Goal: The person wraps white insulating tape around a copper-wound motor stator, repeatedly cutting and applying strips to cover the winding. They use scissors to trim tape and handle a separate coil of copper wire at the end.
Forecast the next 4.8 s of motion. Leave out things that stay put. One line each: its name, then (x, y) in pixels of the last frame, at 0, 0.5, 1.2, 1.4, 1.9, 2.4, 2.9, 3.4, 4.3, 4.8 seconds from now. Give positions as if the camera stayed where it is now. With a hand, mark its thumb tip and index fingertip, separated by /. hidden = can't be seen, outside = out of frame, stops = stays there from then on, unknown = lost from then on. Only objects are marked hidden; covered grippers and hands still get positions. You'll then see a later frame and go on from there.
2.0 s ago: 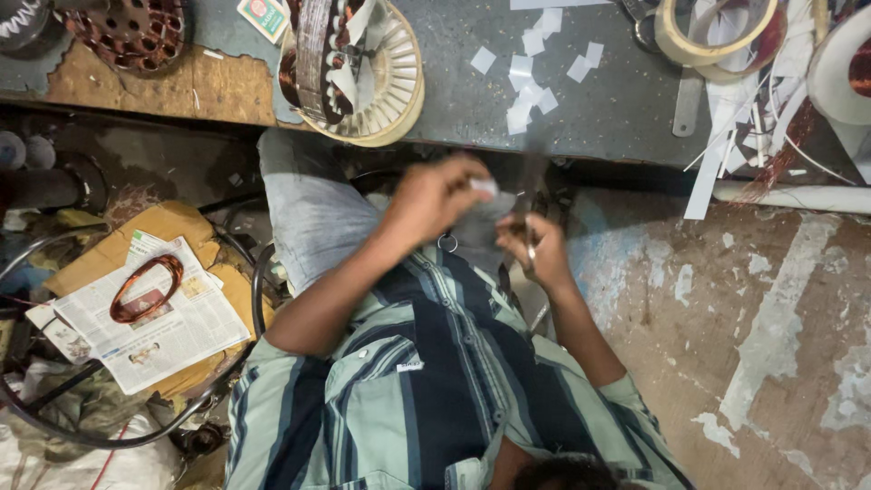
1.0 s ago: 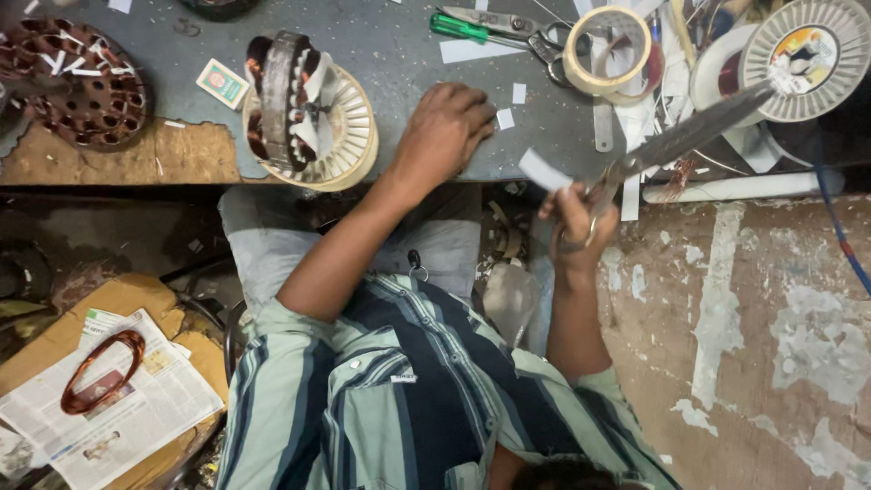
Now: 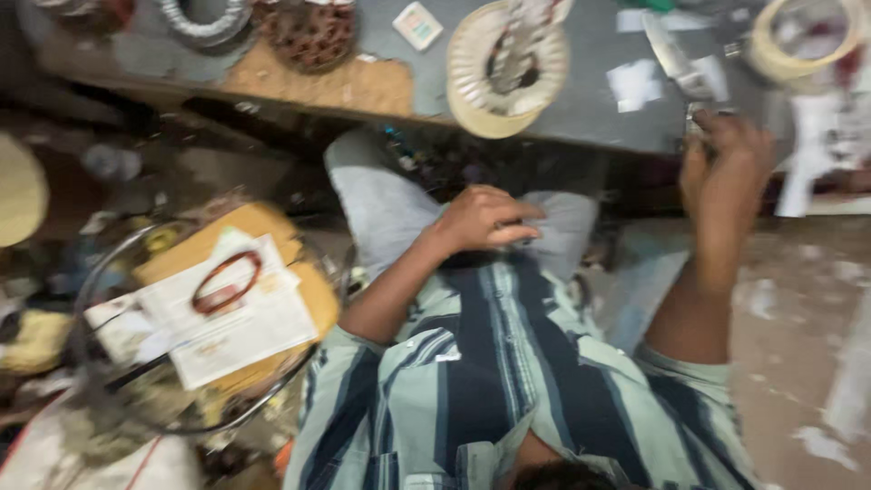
large steel scissors: (690, 88) (394, 250) stops
copper wire coil: (226, 282) (226, 282) (226, 282) (226, 282) (212, 287) (216, 277) (270, 244) (257, 252) (217, 219) (217, 216)
left hand: (532, 229)/(533, 211) (427, 65)/(432, 41) (239, 298)/(236, 293) (226, 293)/(222, 284) (261, 271)/(253, 267) (251, 272)/(247, 268) (292, 227)/(296, 224) (319, 254)/(296, 246) (305, 245)/(286, 245) (302, 247)/(284, 247)
right hand: (679, 145)/(689, 128) (459, 279)/(453, 257) (418, 295)/(401, 264) (419, 301)/(403, 281) (419, 295)/(404, 278) (379, 244)/(360, 202) (352, 274)/(339, 231) (341, 241)/(328, 228) (314, 231)/(297, 215) (314, 230)/(295, 212)

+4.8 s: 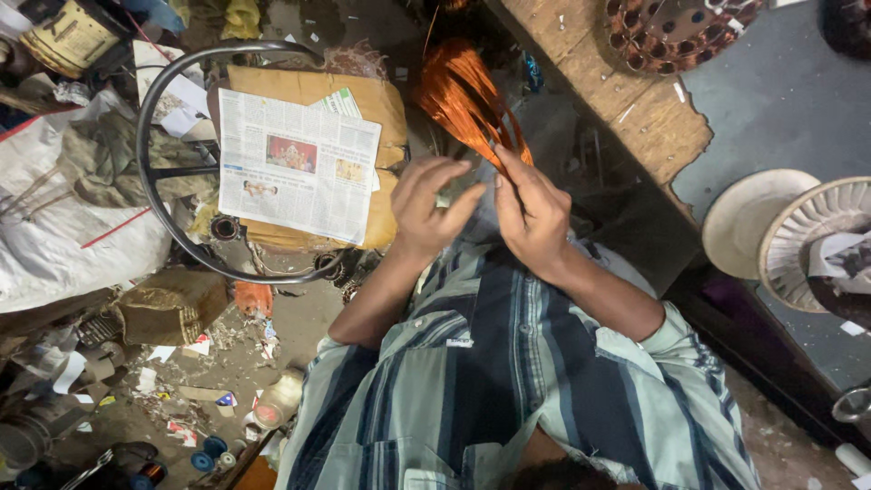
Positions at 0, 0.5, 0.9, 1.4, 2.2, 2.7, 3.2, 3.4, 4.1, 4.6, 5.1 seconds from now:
copper wire coil: (474, 112) (474, 115) (480, 114) (460, 126) (484, 107) (492, 113) (494, 112) (495, 112) (481, 113) (484, 118) (494, 122)
left hand: (473, 182)/(459, 170) (468, 169)/(459, 182) (483, 169)/(476, 162) (477, 205)/(474, 203) (464, 176)/(465, 182) (469, 164)/(472, 179) (469, 169)/(463, 162) (472, 175)/(470, 166) (469, 179)/(469, 158) (468, 171)/(468, 164) (481, 181)/(474, 169)

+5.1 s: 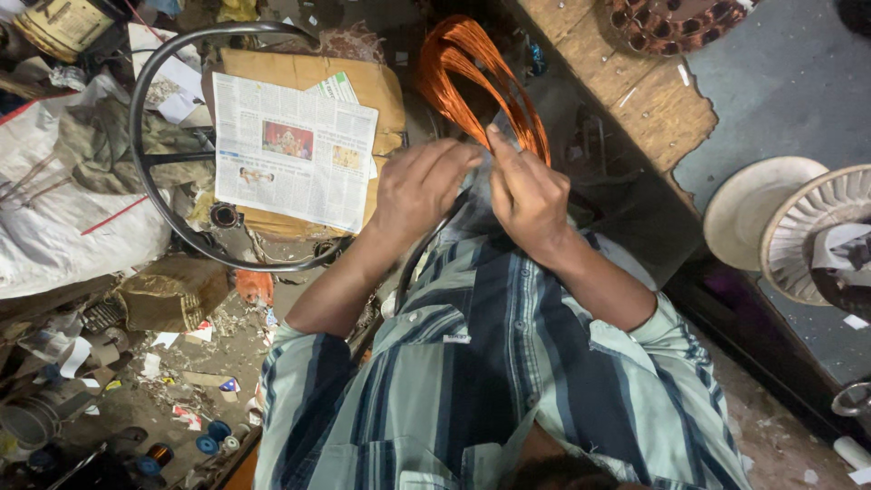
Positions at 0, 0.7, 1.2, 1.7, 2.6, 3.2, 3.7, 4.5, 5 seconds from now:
copper wire coil: (482, 94) (457, 100) (467, 117) (473, 113) (498, 134) (500, 148) (521, 131) (496, 117) (493, 117)
short metal snips: hidden hidden hidden hidden hidden outside (765, 277) (557, 166) (574, 184)
left hand: (481, 164)/(475, 151) (420, 186)/(427, 204) (427, 170)/(450, 145) (483, 169)/(494, 143) (483, 182)/(494, 152) (474, 170)/(489, 165) (495, 163)/(518, 153) (500, 181)/(506, 140) (491, 177)/(503, 133)
right hand: (500, 160)/(496, 125) (495, 146)/(490, 122) (533, 123)/(502, 113) (515, 133)/(495, 127) (521, 183)/(523, 179) (862, 401)/outside (792, 388)/(820, 393) (550, 215)/(599, 201) (544, 234)/(596, 207)

